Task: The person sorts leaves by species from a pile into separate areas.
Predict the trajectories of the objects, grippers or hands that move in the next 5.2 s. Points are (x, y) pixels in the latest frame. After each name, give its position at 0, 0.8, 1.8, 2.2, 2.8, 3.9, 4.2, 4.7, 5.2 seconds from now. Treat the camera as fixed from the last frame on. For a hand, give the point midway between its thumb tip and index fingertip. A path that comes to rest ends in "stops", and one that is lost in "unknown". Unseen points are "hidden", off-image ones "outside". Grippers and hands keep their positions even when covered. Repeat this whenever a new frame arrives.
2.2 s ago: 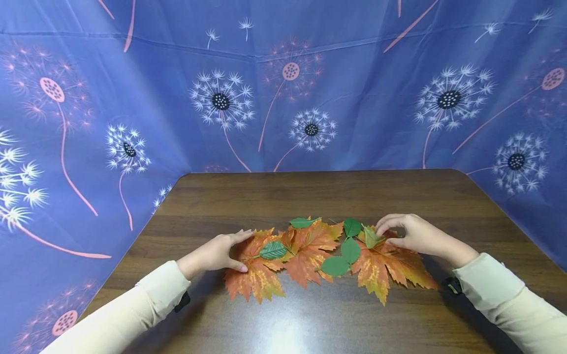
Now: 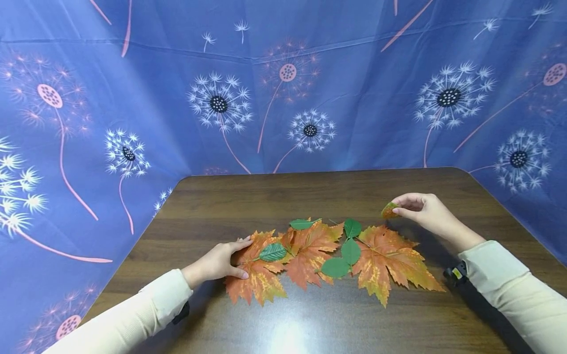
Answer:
small orange-green leaf: (389, 210) (404, 196) (420, 183) (421, 180) (425, 182) (424, 188) stops
right hand: (401, 209) (418, 193) (433, 181) (432, 178) (434, 177) (437, 175) (438, 175) (431, 176) (424, 177)

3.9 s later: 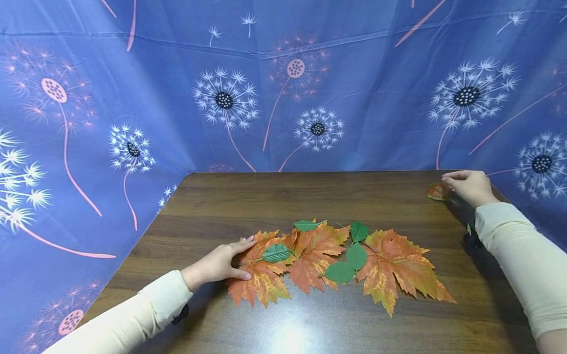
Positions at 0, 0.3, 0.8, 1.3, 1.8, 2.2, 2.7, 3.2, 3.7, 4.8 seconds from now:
right hand: (451, 178) (452, 178) (444, 179) (437, 181) (434, 179) (422, 176) (405, 175) (392, 176) (379, 184) (352, 196)

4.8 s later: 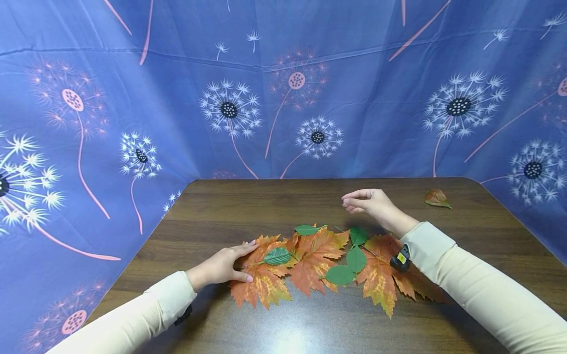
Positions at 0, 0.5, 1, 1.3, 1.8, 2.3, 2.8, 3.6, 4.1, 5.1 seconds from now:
small orange oval leaf: (293, 244) (293, 244) (293, 244) (293, 244) (293, 244) (293, 244) (292, 243) (292, 236) (293, 233) (298, 225)
right hand: (351, 200) (335, 212) (323, 221) (316, 226) (305, 236) (300, 242) (299, 242) (301, 238) (303, 230) (309, 222)

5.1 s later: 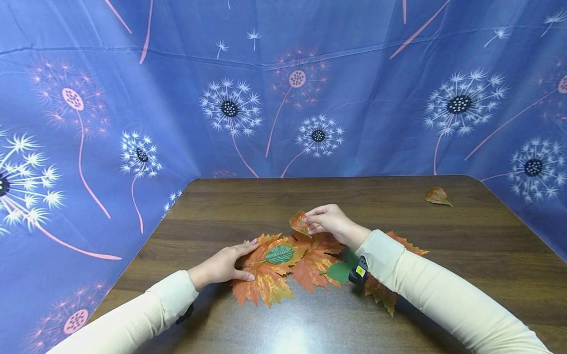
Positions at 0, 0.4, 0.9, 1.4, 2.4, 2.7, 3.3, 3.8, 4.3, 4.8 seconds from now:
small orange oval leaf: (299, 223) (301, 221) (308, 216) (315, 212) (340, 199) (344, 198) (364, 194) (382, 189) (399, 182) (410, 181)
right hand: (310, 221) (312, 218) (318, 213) (325, 210) (352, 197) (358, 196) (377, 193) (395, 188) (411, 180) (422, 178)

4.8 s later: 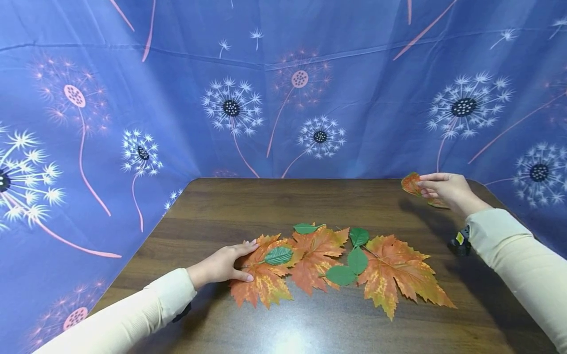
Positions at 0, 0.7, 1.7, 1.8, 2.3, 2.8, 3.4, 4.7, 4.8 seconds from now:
small orange oval leaf: (412, 184) (426, 188) (426, 198) stops
right hand: (425, 181) (439, 185) (438, 198) (437, 199) (444, 197) unknown

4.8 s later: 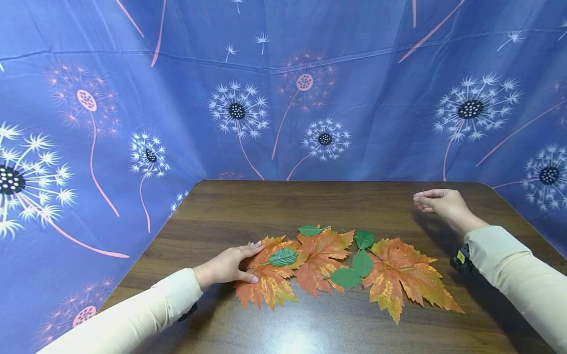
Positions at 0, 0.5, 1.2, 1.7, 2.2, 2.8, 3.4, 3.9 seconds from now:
right hand: (421, 199) (412, 203) (394, 208) (385, 217) (378, 227) (373, 233) stops

